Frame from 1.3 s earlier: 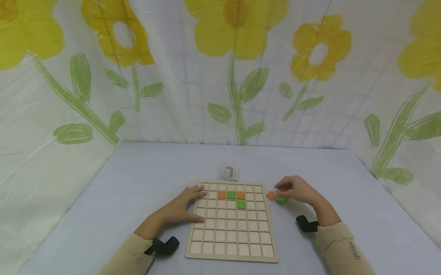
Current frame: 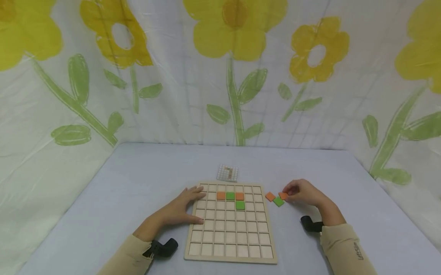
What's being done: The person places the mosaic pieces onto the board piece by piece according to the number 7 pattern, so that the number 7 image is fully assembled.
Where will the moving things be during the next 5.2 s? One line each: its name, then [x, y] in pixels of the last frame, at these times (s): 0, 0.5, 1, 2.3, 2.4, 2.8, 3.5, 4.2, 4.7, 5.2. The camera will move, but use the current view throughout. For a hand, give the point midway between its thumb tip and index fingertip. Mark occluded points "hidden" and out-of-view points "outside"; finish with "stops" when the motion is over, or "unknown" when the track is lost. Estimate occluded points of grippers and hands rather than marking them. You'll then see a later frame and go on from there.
orange square mosaic tile: [283, 196] [283, 195] [276, 193] [243, 202] [241, 204] [240, 209] [240, 214] stops
right hand: [282, 197] [282, 197] [275, 194] [240, 205] [239, 206] [239, 212] [238, 215] [237, 216] [246, 209] [264, 201]

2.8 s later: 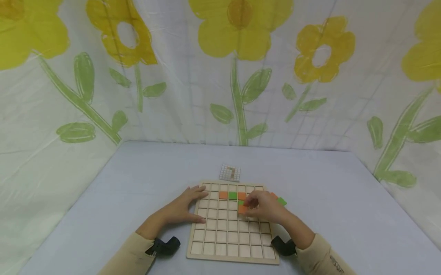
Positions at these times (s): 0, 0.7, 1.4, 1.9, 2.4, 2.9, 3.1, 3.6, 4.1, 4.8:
right hand: [241, 212] [240, 215] [239, 216] [248, 209] [266, 202] [277, 201] [279, 202] [278, 204] stops

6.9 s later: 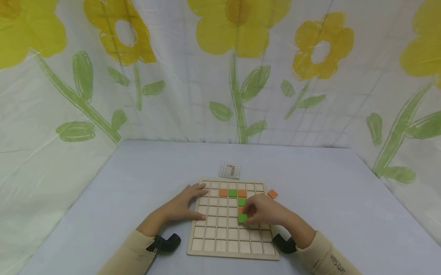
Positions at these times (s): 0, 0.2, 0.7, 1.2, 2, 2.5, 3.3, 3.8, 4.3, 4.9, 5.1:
orange square mosaic tile: [272, 194] [272, 194] [272, 194] [272, 194] [272, 194] [272, 194] [273, 197] [274, 197] [271, 198] [259, 206] [255, 211]
right hand: [241, 220] [241, 222] [241, 223] [241, 220] [261, 196] [269, 193] [271, 198] [273, 199] [270, 199] [257, 208] [253, 212]

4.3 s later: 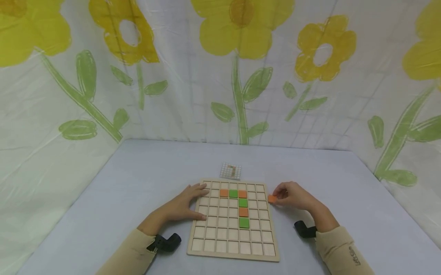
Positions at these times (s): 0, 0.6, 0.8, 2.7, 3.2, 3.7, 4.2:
orange square mosaic tile: [272, 199] [260, 207] [256, 212] [244, 233] [244, 233] [244, 234] hidden
right hand: [271, 200] [258, 209] [254, 213] [242, 236] stops

